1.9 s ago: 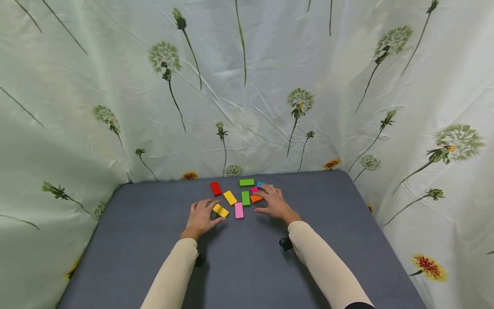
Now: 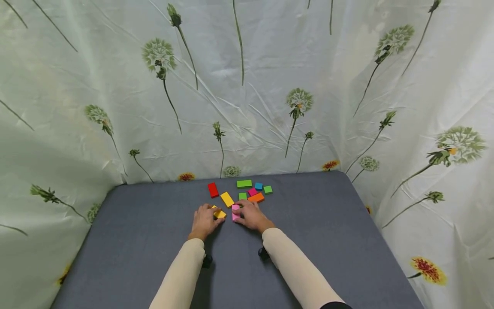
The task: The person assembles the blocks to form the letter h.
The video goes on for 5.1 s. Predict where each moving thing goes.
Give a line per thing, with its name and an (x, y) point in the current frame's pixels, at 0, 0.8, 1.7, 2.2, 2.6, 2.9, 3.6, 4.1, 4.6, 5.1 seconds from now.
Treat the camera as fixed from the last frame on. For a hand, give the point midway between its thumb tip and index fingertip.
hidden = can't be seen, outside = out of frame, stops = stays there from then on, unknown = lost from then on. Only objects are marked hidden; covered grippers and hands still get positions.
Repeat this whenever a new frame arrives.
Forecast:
yellow rectangular block: (218, 212) (218, 228) (221, 262) (213, 264) stops
left hand: (218, 216) (218, 234) (222, 270) (214, 273) (217, 272) (216, 271) (216, 270) (212, 269) stops

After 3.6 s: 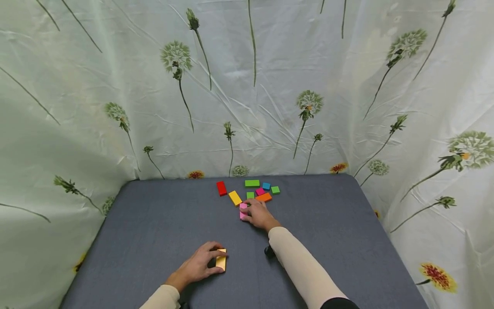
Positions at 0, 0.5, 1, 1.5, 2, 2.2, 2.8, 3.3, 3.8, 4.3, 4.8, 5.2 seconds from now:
pink rectangular block: (244, 211) (244, 211) (244, 211) (244, 211) (243, 211) (242, 212) (230, 225) (224, 234) (223, 237) stops
right hand: (238, 215) (238, 215) (238, 215) (240, 214) (240, 215) (239, 216) (227, 229) (220, 239) (218, 240) (218, 242) (217, 242) (221, 233)

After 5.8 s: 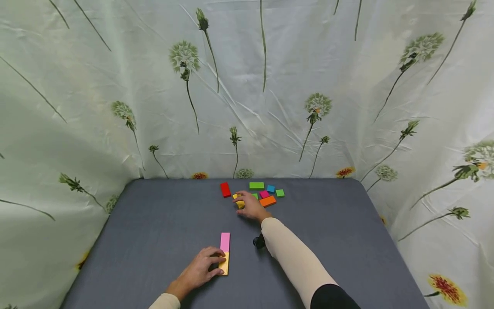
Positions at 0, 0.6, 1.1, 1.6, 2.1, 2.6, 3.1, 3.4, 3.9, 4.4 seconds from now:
yellow rectangular block: (239, 201) (238, 200) (238, 205) (235, 209) (231, 217) (227, 222) stops
right hand: (232, 209) (234, 207) (234, 210) (233, 214) (229, 221) (225, 227) stops

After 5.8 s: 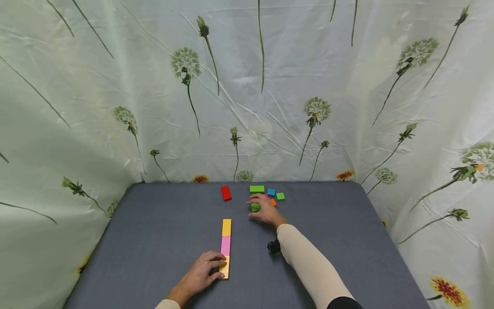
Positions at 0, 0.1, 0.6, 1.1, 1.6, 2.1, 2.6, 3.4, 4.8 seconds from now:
green rectangular block: (255, 204) (255, 204) (256, 204) (255, 206) (250, 210) (237, 209) (229, 209) stops
right hand: (244, 212) (246, 211) (250, 209) (251, 211) (247, 214) (234, 213) (225, 214) stops

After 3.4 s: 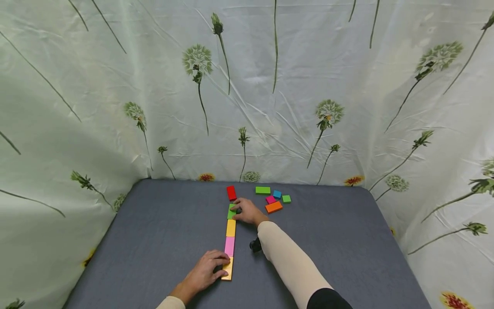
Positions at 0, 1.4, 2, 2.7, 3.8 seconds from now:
right hand: (228, 216) (228, 214) (228, 213) (256, 207) (267, 210)

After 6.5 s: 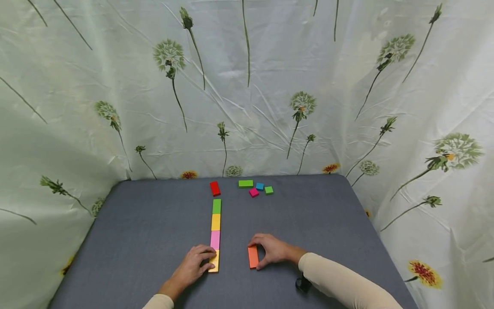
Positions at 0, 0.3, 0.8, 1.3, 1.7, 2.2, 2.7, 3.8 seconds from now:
green rectangular block: (245, 183) (245, 183) (245, 183) (245, 183) (245, 183) (244, 183) (243, 184) (239, 191)
right hand: (249, 260) (249, 261) (248, 254) (243, 211) (241, 187) (237, 187) (234, 190) (235, 193)

